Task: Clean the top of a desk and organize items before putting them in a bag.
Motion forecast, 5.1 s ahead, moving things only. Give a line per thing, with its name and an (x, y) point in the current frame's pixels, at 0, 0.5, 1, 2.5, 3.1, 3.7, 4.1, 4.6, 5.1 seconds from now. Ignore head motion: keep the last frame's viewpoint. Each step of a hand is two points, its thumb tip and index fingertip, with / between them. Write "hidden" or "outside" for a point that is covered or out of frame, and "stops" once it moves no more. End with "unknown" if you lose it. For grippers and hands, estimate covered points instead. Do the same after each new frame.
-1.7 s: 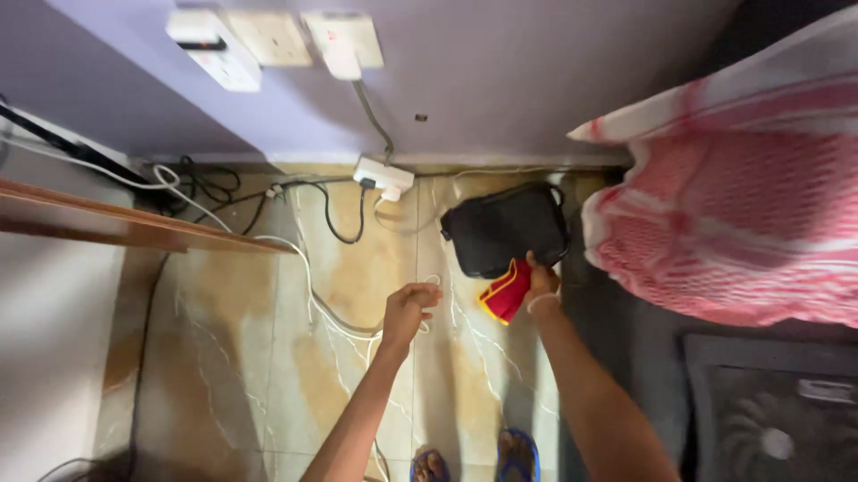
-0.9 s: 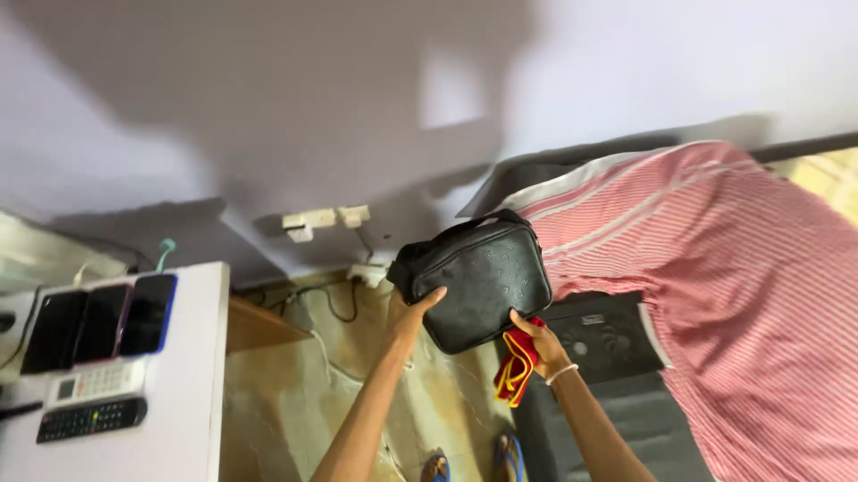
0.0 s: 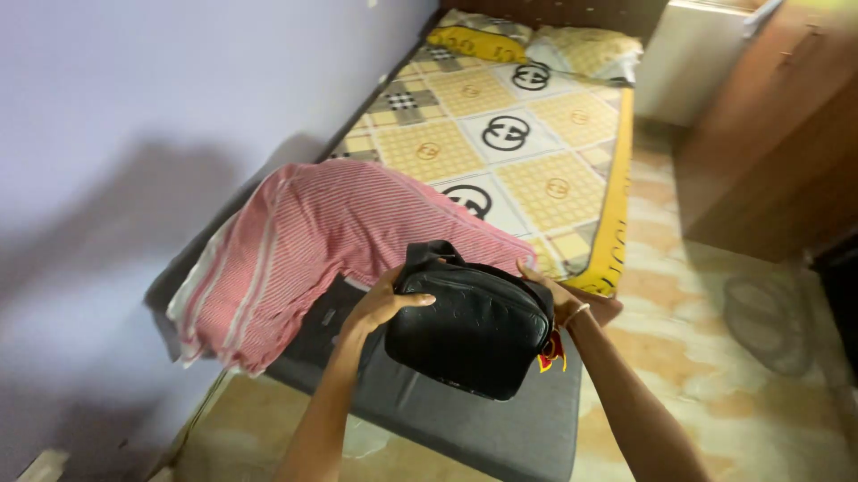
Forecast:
black leather shoulder bag: (468, 329) (619, 448) outside outside outside (853, 287) (850, 279) (850, 284) (806, 276)
red cloth with yellow trim: (551, 349) outside outside outside outside outside outside outside outside
left hand: (431, 301)/(435, 265) (592, 399)/(595, 382) outside outside outside outside outside (845, 262)/(847, 250) (839, 244)/(840, 232)
right hand: (522, 266)/(508, 293) (752, 438)/(753, 416) outside outside outside outside outside outside outside

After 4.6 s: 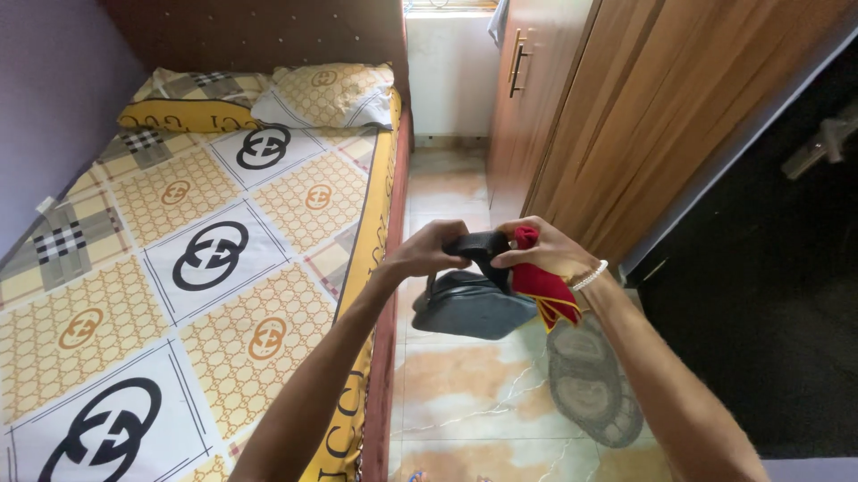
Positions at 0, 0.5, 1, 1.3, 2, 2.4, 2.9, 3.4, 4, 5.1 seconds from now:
black leather shoulder bag: (472, 305) (433, 305) (492, 317) (468, 333) (479, 292) (482, 301) (519, 293) (538, 302) (560, 281) (605, 281)
red cloth with yellow trim: (542, 285) (552, 309) (541, 293) (548, 296) (538, 284) (525, 298) (555, 311) (580, 300) (636, 301) (653, 322)
left hand: (468, 270)/(467, 253) (451, 250)/(448, 232) (473, 287)/(473, 271) (474, 282)/(474, 266) (492, 248)/(482, 237) (490, 236)/(505, 237) (522, 277)/(534, 256) (553, 270)/(558, 268) (591, 232)/(601, 229) (625, 235)/(623, 240)
right hand: (494, 263)/(487, 246) (515, 308)/(511, 269) (499, 262)/(502, 239) (508, 261)/(512, 252) (516, 231)/(528, 217) (532, 238)/(515, 236) (534, 269)/(544, 260) (590, 249)/(603, 242) (619, 250)/(628, 241) (635, 261)/(643, 278)

